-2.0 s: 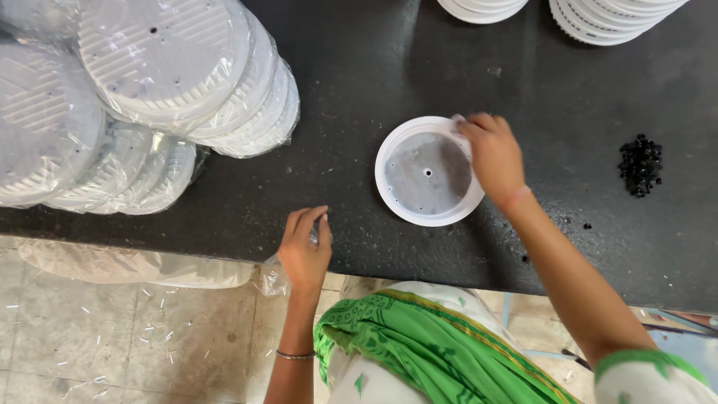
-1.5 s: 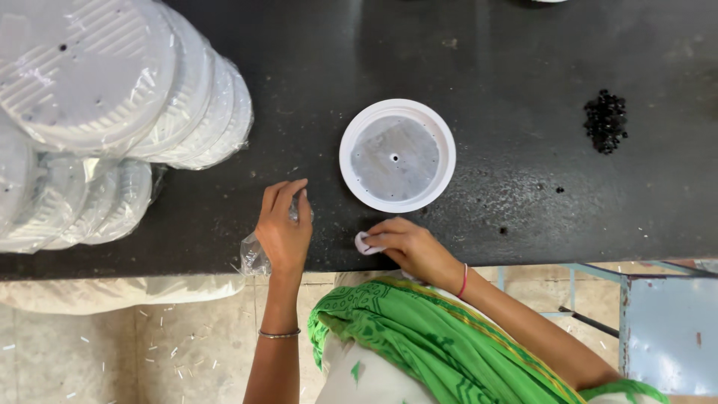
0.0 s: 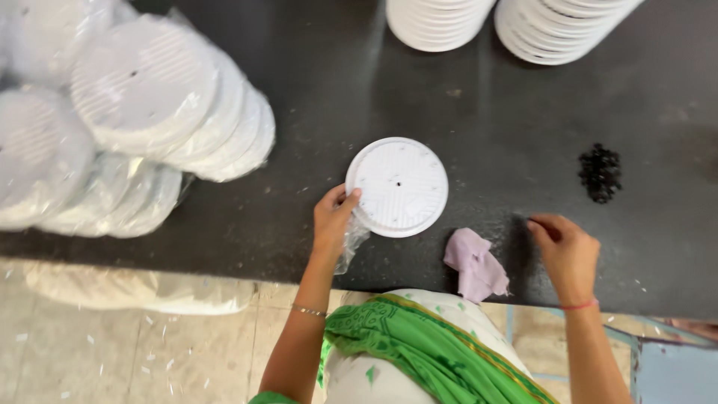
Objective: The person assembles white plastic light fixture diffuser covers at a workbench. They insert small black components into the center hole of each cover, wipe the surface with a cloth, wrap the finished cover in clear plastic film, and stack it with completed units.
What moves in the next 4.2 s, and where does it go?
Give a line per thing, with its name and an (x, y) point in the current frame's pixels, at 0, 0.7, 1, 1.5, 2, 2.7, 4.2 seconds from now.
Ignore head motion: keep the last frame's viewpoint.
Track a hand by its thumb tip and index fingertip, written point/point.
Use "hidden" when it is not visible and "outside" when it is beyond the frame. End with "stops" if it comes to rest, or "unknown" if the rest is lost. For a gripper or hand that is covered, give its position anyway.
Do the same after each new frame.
white round plastic cover: (397, 186) (399, 185) (398, 186) (397, 185) (392, 185) (420, 122) hidden
crumpled clear plastic film: (352, 241) (359, 240) (357, 241) (356, 241) (353, 241) (329, 242) (216, 182)
small black grommet: (527, 221) (393, 182) (391, 183) (389, 183) hidden hidden hidden
left hand: (358, 194)/(354, 187) (363, 189)/(359, 182) (361, 190)/(358, 183) (361, 190)/(357, 182) (362, 193)/(355, 183) (330, 204)/(305, 175) (146, 112)/(135, 111)
right hand: (533, 224)/(536, 217) (406, 184)/(403, 180) (405, 188)/(402, 183) (408, 193)/(397, 182) (417, 187)/(397, 183) (465, 159)/(468, 132) (211, 40)/(225, 41)

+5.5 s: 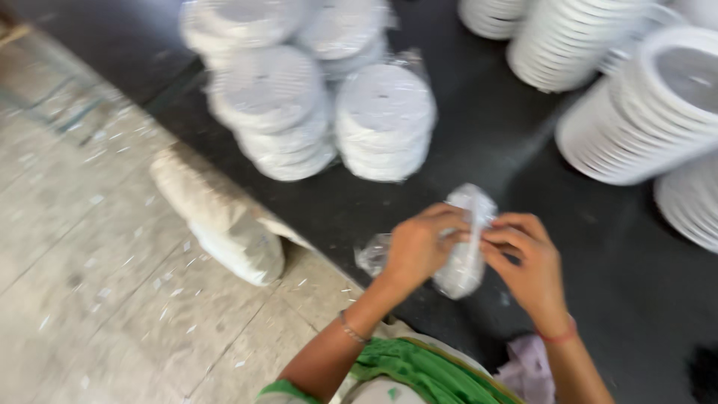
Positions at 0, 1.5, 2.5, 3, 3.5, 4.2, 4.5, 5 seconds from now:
crumpled clear plastic film: (374, 255) (374, 266) (444, 290) (399, 276) (379, 264) (370, 266) (372, 263) (388, 267)
clear plastic bag: (464, 241) (484, 250) (519, 281) (498, 287) (435, 247) (452, 269) (451, 267) (460, 276)
white round plastic cover: (458, 244) (468, 252) (509, 281) (488, 290) (549, 277) (543, 285) stops
white round plastic cover: (476, 240) (500, 257) (511, 294) (489, 299) (546, 284) stops
left hand: (468, 234)/(469, 222) (449, 232)/(442, 214) (541, 295)/(544, 287) (451, 234)/(446, 230) (373, 205)/(381, 207) (419, 256)/(431, 248) (425, 255)/(432, 246) (447, 268)/(450, 260)
right hand: (481, 247)/(483, 232) (521, 261)/(520, 247) (541, 281)/(548, 260) (522, 295)/(535, 266) (586, 299)/(606, 288) (625, 368)/(638, 366) (665, 374)/(672, 369) (611, 320)/(616, 317)

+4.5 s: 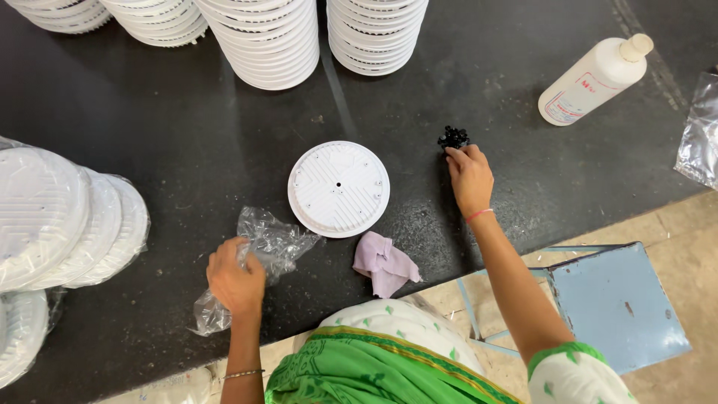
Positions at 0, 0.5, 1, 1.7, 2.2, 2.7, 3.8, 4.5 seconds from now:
crumpled clear plastic film: (210, 313) (226, 299) (227, 296) (215, 290) (230, 265) (252, 297) hidden hidden
clear plastic bag: (273, 241) (284, 242) (279, 239) (275, 241) (295, 237) (316, 273) (276, 296) (260, 278)
white round plastic cover: (339, 187) (339, 187) (339, 187) (339, 187) (339, 187) (403, 196) (274, 203) (245, 199)
small black grommet: hidden (386, 159) (343, 178) (335, 178) (338, 179) (405, 192) (270, 207) (242, 202)
left hand: (248, 254)/(245, 242) (275, 244)/(268, 236) (277, 245)/(262, 232) (272, 235)/(257, 223) (290, 224)/(281, 185) (317, 264)/(327, 233) (270, 268)/(265, 247) (239, 253)/(238, 240)
right hand: (449, 158)/(449, 151) (390, 163)/(390, 158) (348, 182)/(347, 177) (349, 187)/(334, 176) (361, 180)/(342, 168) (446, 176)/(433, 177) (308, 260)/(288, 256) (380, 204)/(371, 197)

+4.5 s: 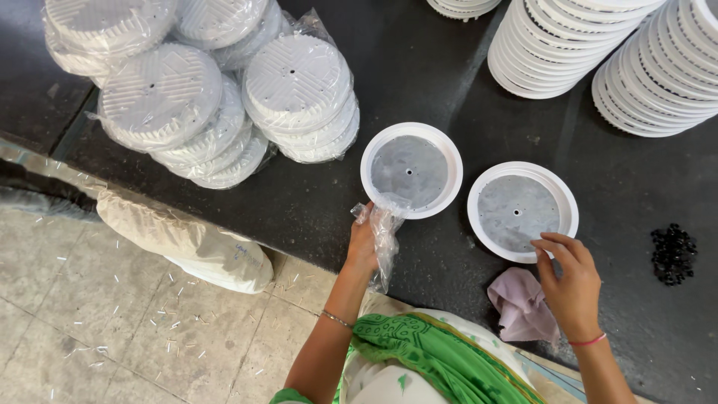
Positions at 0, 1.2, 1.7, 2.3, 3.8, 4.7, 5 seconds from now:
pale pink cloth: (522, 305) (513, 280) (425, 211) (406, 191) (392, 189) (406, 223) (397, 197)
clear plastic bag: (381, 238) (326, 255) (308, 232) (323, 233) (316, 236) (321, 234) (313, 233)
white round plastic cover: (411, 171) (396, 221) (374, 213) (372, 207) (362, 207) (365, 205) (358, 206)
small black grommet: (408, 172) (394, 221) hidden hidden hidden hidden hidden
left hand: (381, 209)/(384, 198) (395, 243)/(392, 212) (369, 223)/(376, 193) (386, 226)/(385, 180) (378, 227)/(375, 182) (380, 225)/(377, 182) (375, 229)/(373, 184)
right hand: (540, 254)/(536, 242) (543, 256)/(546, 262) (438, 210)/(429, 195) (415, 189)/(405, 180) (407, 181)/(405, 179) (416, 208)/(424, 221) (403, 189)/(408, 197)

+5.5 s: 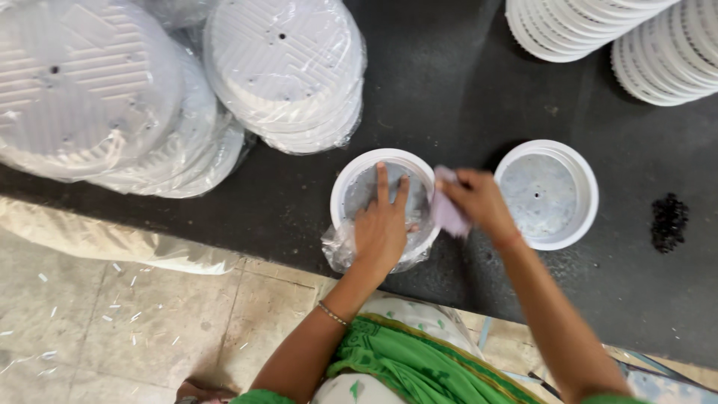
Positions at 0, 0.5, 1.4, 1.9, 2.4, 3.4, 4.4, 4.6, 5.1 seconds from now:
pale pink cloth: (448, 205) (434, 190) (481, 301) (460, 283) (485, 302) (520, 261) (469, 190) (465, 195) (461, 201)
clear plastic bag: (343, 247) (339, 253) (273, 286) (328, 290) (322, 290) (370, 188) (354, 236) stops
white round plastic cover: (385, 205) (384, 210) (401, 215) (401, 215) (401, 215) (411, 213) (406, 188) stops
left hand: (414, 227)/(403, 177) (412, 231)/(385, 183) (276, 259)/(279, 246) (352, 246)/(340, 238) (336, 263)/(318, 254) (432, 171)/(438, 163) (421, 214)/(412, 164) (420, 214)/(411, 166) (417, 215)/(406, 167)
right hand: (440, 184)/(447, 192) (421, 171)/(439, 172) (475, 285)/(485, 294) (453, 268)/(449, 253) (480, 291)/(471, 276) (520, 240)/(525, 224) (462, 173)/(462, 174) (467, 180)/(463, 178) (470, 191)/(463, 188)

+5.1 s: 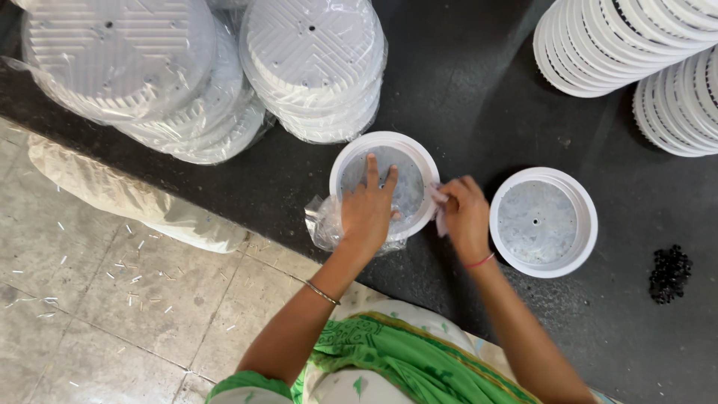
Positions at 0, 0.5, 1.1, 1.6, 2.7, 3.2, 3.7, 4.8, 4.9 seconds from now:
pale pink cloth: (439, 208) (429, 169) (448, 238) (440, 213) (437, 217) (434, 200) (440, 239) (440, 211) (439, 212)
clear plastic bag: (328, 223) (324, 226) (296, 237) (329, 216) stops
white round plastic cover: (385, 186) (381, 189) (383, 201) (383, 192) stops
left hand: (396, 215)/(393, 166) (392, 217)/(388, 169) (369, 214)/(367, 187) (400, 217)/(405, 175) (396, 209)/(401, 166) stops
right hand: (449, 199)/(442, 195) (427, 161)/(431, 167) (454, 220)/(460, 213) (439, 193)/(439, 197) (435, 188)/(433, 191) (433, 177)/(439, 185) (442, 219)/(445, 224) (439, 192)/(443, 191) (433, 194)/(443, 194)

